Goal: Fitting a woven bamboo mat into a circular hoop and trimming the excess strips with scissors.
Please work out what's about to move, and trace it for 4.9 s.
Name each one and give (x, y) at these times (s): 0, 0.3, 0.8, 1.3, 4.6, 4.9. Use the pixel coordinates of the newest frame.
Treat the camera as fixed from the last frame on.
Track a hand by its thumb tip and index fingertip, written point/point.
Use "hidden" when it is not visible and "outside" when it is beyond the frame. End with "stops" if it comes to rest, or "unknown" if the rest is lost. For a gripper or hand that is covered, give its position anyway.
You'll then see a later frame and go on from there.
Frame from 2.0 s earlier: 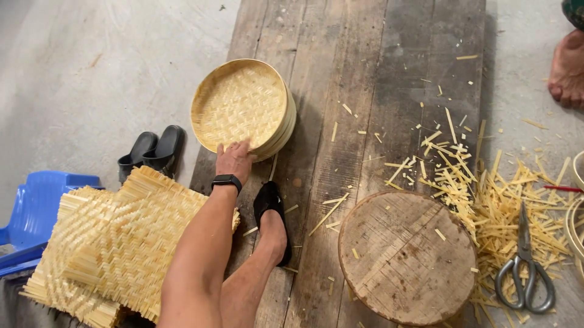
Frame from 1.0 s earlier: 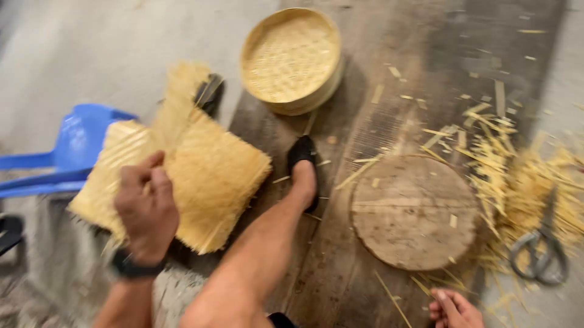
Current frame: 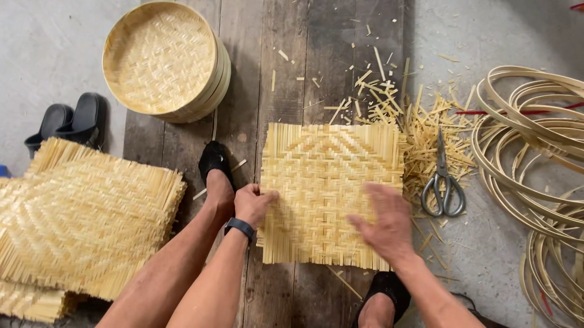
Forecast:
woven bamboo mat: (330, 195) (340, 191) (333, 184) (325, 189) (344, 181) (344, 181)
bamboo hoop: hidden hidden hidden outside (411, 140) (420, 126)
left hand: (275, 193)/(268, 195) (307, 214)/(306, 214) (283, 187)/(269, 181) (278, 187)/(261, 182) (322, 182)/(364, 188) (285, 140)/(319, 138)
right hand: (352, 209)/(375, 178) (332, 225)/(334, 199) (337, 219)/(339, 188) (544, 132)/(561, 126) outside outside

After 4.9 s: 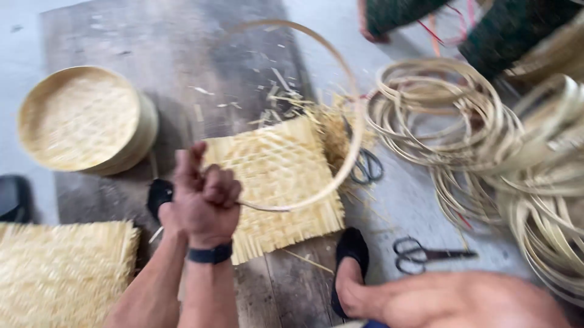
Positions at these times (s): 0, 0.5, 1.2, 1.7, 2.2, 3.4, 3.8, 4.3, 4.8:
bamboo hoop: (274, 116) (292, 155) (268, 180) (257, 143) (311, 285) (273, 202) (257, 177) (262, 182) (264, 185)
left hand: (176, 155)/(203, 145) (190, 164)/(205, 158) (203, 192)/(203, 190) (199, 198)/(213, 191) (215, 227)/(245, 267) (173, 191)/(181, 214) (174, 206)/(185, 192) (209, 200)/(205, 204) (209, 190)/(204, 192)
right hand: (526, 160)/(512, 142) (357, 96)/(339, 111) (316, 159)/(314, 146) (289, 148)/(314, 123) (245, 272)/(264, 241) (331, 142)/(332, 166) (308, 165)/(310, 156) (305, 165)/(306, 155) (308, 168)/(311, 163)

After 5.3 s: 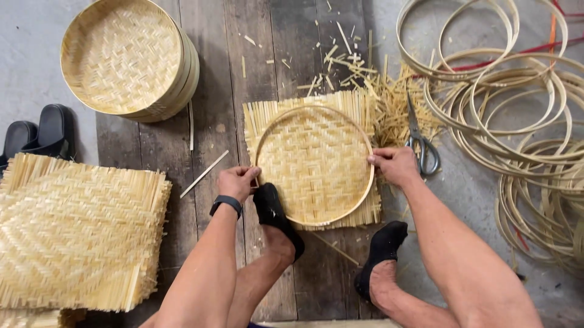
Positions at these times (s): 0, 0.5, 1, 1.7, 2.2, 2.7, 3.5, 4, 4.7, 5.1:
woven bamboo mat: (313, 161) (313, 160) (315, 157) (316, 177) (315, 162) (312, 181) (332, 185) (331, 183) (349, 177) (352, 170)
bamboo hoop: (314, 165) (317, 168) (318, 168) (317, 181) (315, 166) (312, 184) (332, 183) (331, 182) (349, 177) (352, 170)
round wooden mold: hidden hidden hidden hidden hidden hidden (333, 183) (331, 182) (349, 177) (352, 169)
gray-handled steel scissors: (417, 137) (417, 137) (417, 137) (417, 137) (417, 137) (417, 137) (417, 137) (414, 146) (434, 171) (425, 161)
left hand: (258, 167)/(256, 170) (289, 134)/(278, 117) (309, 112)/(310, 108) (306, 107)/(303, 117) (237, 157)/(235, 165) (248, 165)/(257, 177) (291, 185)/(288, 181) (290, 182)/(277, 186) (328, 134)/(305, 121) (387, 176)/(352, 141)
right hand: (370, 161)/(375, 155) (303, 214)/(309, 175) (313, 150)/(313, 135) (348, 122)/(349, 135) (440, 117)/(442, 123) (377, 167)/(373, 175) (400, 175)/(402, 169) (415, 177)/(427, 164) (424, 186)/(438, 185) (416, 173)/(436, 166)

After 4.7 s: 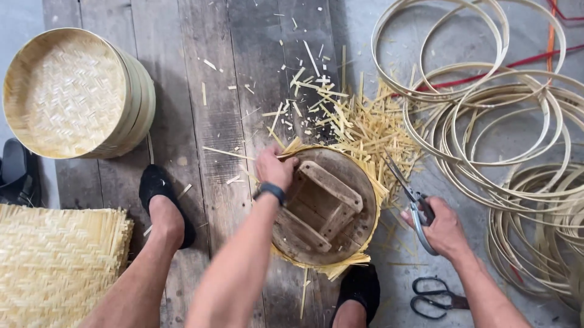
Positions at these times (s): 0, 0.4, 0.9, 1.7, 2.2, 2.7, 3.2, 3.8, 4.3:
gray-handled steel scissors: (413, 202) (403, 190) (389, 185) (386, 172) (381, 174) (366, 169) (367, 169) (376, 181) (368, 173)
left hand: (295, 160)/(270, 146) (358, 212)/(317, 174) (354, 230)/(333, 185) (327, 244)/(347, 199) (368, 210)/(324, 178) (350, 229)/(325, 187) (342, 246)/(328, 197) (328, 256)/(327, 204) (344, 192)/(290, 172)
right hand: (404, 217)/(423, 213) (395, 203)/(419, 192) (389, 195)/(407, 187) (392, 182)/(407, 178) (392, 184)/(406, 175) (389, 181)/(394, 172) (382, 181)/(392, 173) (397, 182)/(399, 186) (379, 186)/(395, 174)

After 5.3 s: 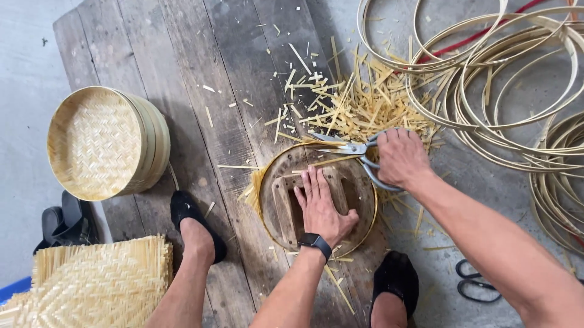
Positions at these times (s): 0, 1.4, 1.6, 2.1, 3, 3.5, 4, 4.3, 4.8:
woven bamboo mat: (316, 200) (313, 203) (311, 204) (317, 202) (314, 218) stops
bamboo hoop: (318, 200) (313, 203) (311, 204) (317, 202) (314, 218) stops
round wooden mold: (318, 200) (313, 204) (310, 205) (315, 203) (313, 218) stops
gray-handled steel scissors: (361, 150) (383, 155) (394, 168) (389, 163) (386, 174) (373, 166) (426, 160) stops
left hand: (351, 215)/(316, 170) (353, 215)/(312, 190) (349, 216)/(309, 189) (348, 238)/(323, 194) (311, 256)/(327, 215) (313, 258)/(327, 220) (338, 153)/(331, 155) (340, 157)/(330, 157) (270, 179)/(266, 184)
right hand: (387, 158)/(395, 149) (391, 172)/(412, 153) (396, 181)/(417, 161) (402, 171)/(413, 167) (405, 179)/(408, 174) (392, 171)/(400, 169) (374, 195)/(379, 187) (361, 186)/(368, 189) (382, 153)/(384, 150)

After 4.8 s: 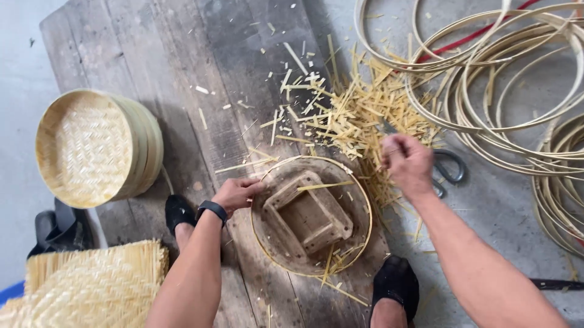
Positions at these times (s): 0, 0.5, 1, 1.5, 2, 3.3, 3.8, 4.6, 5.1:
woven bamboo mat: (311, 216) (316, 218) (320, 201) (308, 200) (341, 191) (259, 153) (80, 158) (92, 166) (92, 166)
bamboo hoop: (311, 216) (316, 218) (320, 201) (308, 200) (344, 197) (259, 153) (80, 158) (92, 166) (92, 166)
round wooden mold: (311, 216) (313, 220) (314, 208) (303, 209) (357, 243) (326, 221) (322, 211) stops
left hand: (263, 180)/(260, 185) (262, 210)/(260, 209) (297, 251)/(294, 254) (293, 249)/(287, 250) (312, 264)/(287, 224) (238, 231)/(250, 215) (117, 207)/(116, 189) (164, 327)/(130, 327) outside
right hand: (377, 153)/(379, 150) (369, 238)/(374, 227) (373, 223)/(375, 216) (355, 216)/(364, 196) (395, 204)/(356, 188) (397, 236)/(387, 242) unknown

